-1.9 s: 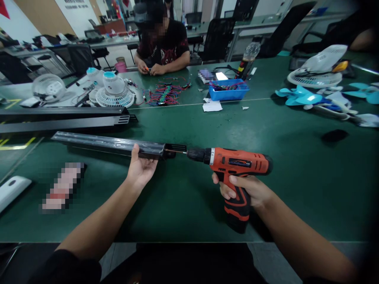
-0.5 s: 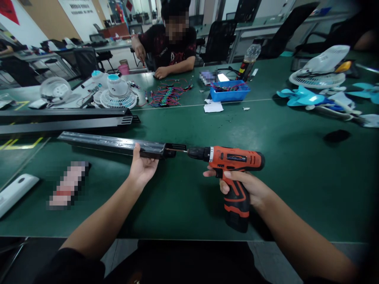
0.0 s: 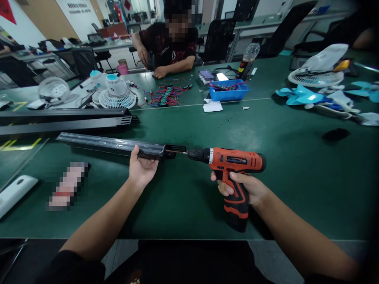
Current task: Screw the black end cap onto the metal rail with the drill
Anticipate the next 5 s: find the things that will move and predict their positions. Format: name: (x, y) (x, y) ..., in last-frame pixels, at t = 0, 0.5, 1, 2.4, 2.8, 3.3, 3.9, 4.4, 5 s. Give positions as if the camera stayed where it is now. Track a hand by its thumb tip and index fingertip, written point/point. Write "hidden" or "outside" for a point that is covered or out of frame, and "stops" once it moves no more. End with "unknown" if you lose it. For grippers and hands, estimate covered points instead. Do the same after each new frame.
right hand: (228, 174)/(214, 175) (229, 174)/(216, 176) (236, 168)/(218, 166) (227, 164)/(213, 167) (229, 169)/(212, 166) (223, 169)/(211, 167) (227, 171)/(211, 175) (227, 170)/(216, 179) (227, 171)/(216, 180)

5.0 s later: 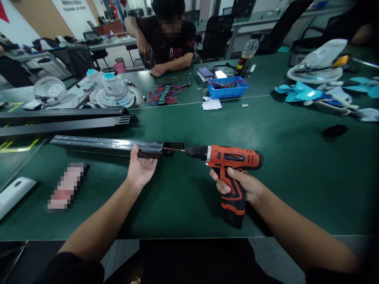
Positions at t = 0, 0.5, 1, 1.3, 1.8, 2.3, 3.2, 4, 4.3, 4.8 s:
right hand: (227, 169)/(216, 178) (227, 169)/(216, 178) (226, 169)/(215, 177) (226, 165)/(212, 176) (220, 166)/(210, 175) (221, 162)/(211, 175) (232, 163)/(211, 160) (226, 169)/(214, 172) stops

